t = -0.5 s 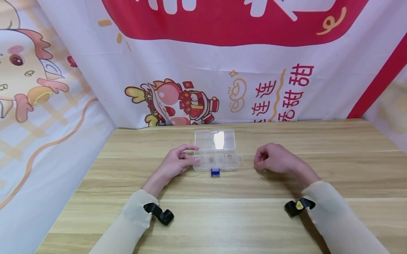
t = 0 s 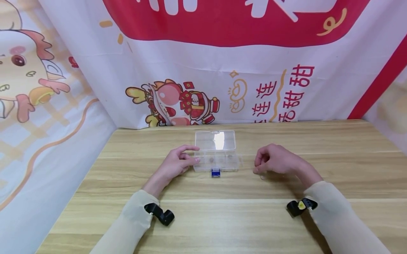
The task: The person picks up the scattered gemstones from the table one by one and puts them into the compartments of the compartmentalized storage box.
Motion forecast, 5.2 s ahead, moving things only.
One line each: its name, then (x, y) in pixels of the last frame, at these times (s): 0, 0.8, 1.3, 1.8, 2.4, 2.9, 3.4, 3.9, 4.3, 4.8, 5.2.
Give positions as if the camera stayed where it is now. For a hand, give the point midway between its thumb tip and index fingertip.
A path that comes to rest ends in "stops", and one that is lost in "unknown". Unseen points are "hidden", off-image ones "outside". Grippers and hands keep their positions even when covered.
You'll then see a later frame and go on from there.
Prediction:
small clear gemstone: (255, 169) (250, 166) (242, 159) (234, 160) (229, 159) (224, 161) (217, 159) (213, 159) (212, 160) (212, 159) hidden
right hand: (252, 169) (249, 167) (241, 162) (232, 161) (227, 160) (222, 163) (216, 160) (210, 160) (209, 160) (210, 160) (229, 158)

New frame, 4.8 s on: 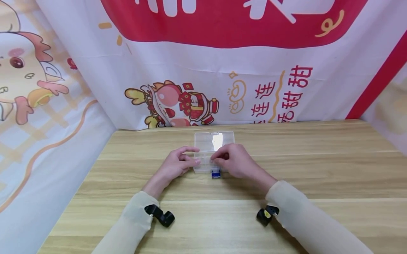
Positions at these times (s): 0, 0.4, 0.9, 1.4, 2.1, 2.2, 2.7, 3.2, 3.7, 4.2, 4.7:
small clear gemstone: (262, 179) (262, 179) (262, 179) (262, 179) (261, 178) (260, 176) (252, 167) (240, 164) (220, 160) (206, 164) (203, 166)
right hand: (210, 160) (229, 158) (256, 170) (258, 179) (258, 177) (257, 175) (249, 168) (238, 164) (218, 161) (204, 164) (200, 166)

